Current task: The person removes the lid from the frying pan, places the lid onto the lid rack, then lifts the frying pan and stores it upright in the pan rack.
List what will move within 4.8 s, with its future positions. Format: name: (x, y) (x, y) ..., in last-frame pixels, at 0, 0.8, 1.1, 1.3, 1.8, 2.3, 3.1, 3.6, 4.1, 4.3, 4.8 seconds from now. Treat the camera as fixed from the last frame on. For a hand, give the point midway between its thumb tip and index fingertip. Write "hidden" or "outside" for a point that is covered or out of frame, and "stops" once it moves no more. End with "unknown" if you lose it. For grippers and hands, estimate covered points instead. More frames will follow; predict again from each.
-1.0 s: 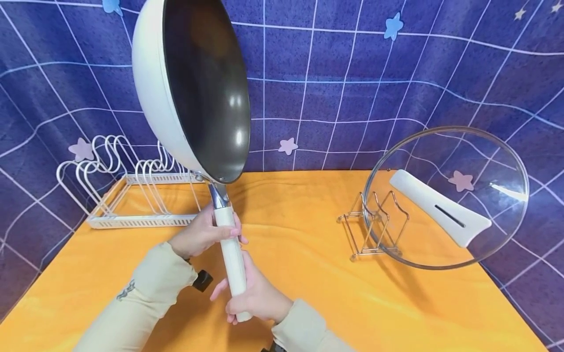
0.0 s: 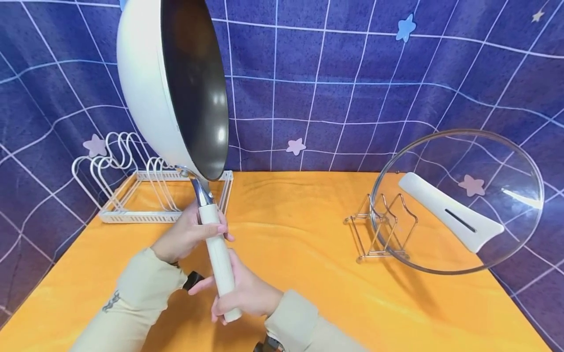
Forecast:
white frying pan: (176, 96) (147, 90) (130, 88) (130, 88) (141, 89) (154, 93) (156, 89) (163, 92) (166, 95) stops
left hand: (218, 221) (199, 216) (188, 214) (185, 216) (184, 217) (190, 220) (196, 214) (198, 218) stops
right hand: (205, 275) (190, 280) (178, 279) (175, 280) (171, 283) (177, 289) (184, 280) (188, 286) stops

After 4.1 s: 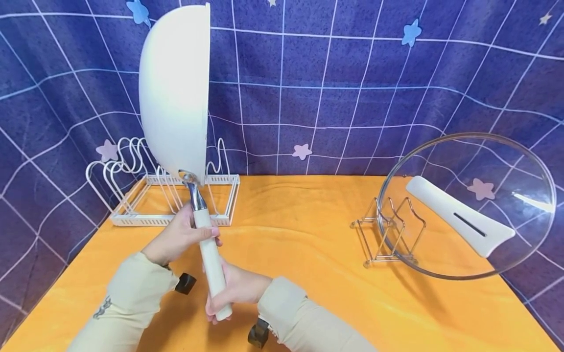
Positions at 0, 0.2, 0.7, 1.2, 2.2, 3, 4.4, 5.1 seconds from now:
white frying pan: (177, 103) (176, 103) (177, 107) (175, 108) (186, 114) (188, 116) (180, 119) (194, 120)

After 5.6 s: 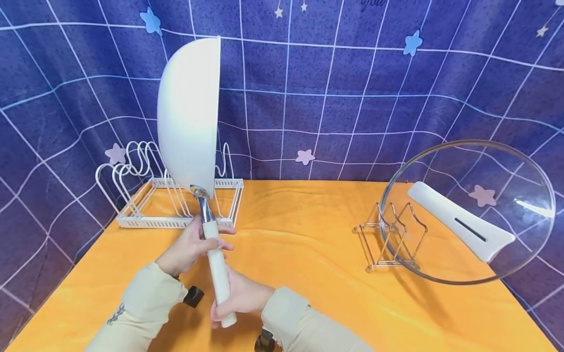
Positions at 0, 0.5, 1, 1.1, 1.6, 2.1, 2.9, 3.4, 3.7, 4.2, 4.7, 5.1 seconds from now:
white frying pan: (189, 124) (184, 122) (184, 127) (186, 128) (188, 133) (188, 134) (188, 130) (190, 135) stops
right hand: (203, 289) (202, 290) (201, 291) (202, 291) (202, 292) (204, 293) (203, 292) (201, 297) (201, 298) (201, 301) stops

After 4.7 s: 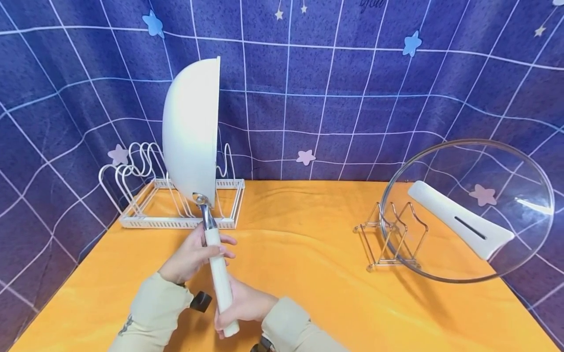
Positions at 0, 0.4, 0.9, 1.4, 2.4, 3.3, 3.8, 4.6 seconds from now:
white frying pan: (191, 138) (194, 139) (197, 135) (195, 132) (201, 136) (210, 150) (209, 154) (210, 161)
right hand: (205, 299) (206, 301) (209, 301) (208, 299) (210, 297) (211, 304) (210, 309) (208, 311)

